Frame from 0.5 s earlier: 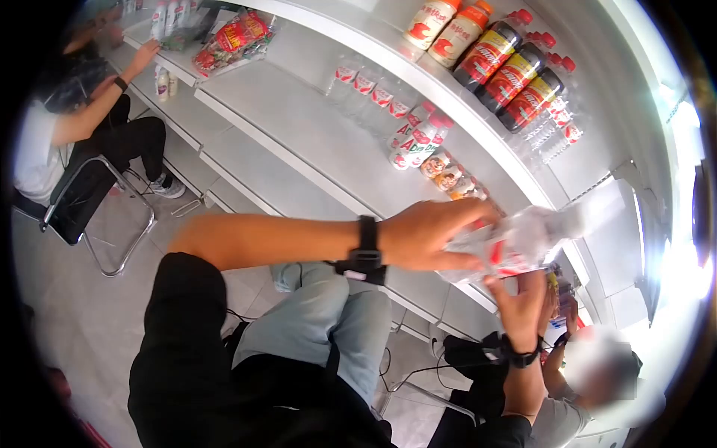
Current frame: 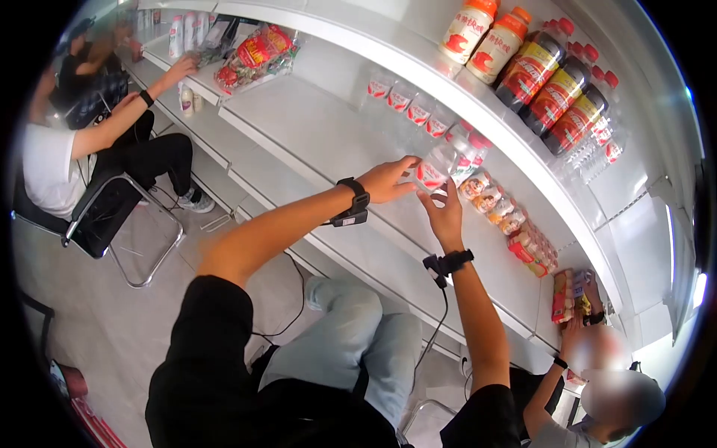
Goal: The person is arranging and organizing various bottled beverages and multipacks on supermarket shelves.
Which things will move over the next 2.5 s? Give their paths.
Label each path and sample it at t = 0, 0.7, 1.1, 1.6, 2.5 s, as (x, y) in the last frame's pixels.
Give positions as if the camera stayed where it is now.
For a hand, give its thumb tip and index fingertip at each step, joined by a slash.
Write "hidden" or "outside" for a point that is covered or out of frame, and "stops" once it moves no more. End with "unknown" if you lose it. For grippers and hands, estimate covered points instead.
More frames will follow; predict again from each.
clear water bottle with red label: (438, 166) (410, 139) (423, 139) (411, 133) (412, 138)
left hand: (415, 189)/(418, 160) (400, 175)/(397, 138) (404, 169)/(408, 133) (400, 156)/(398, 130) (401, 154)/(396, 139)
right hand: (421, 193)/(439, 174) (401, 171)/(424, 154) (406, 164)/(431, 153) (403, 160)/(421, 154) (410, 162)/(412, 161)

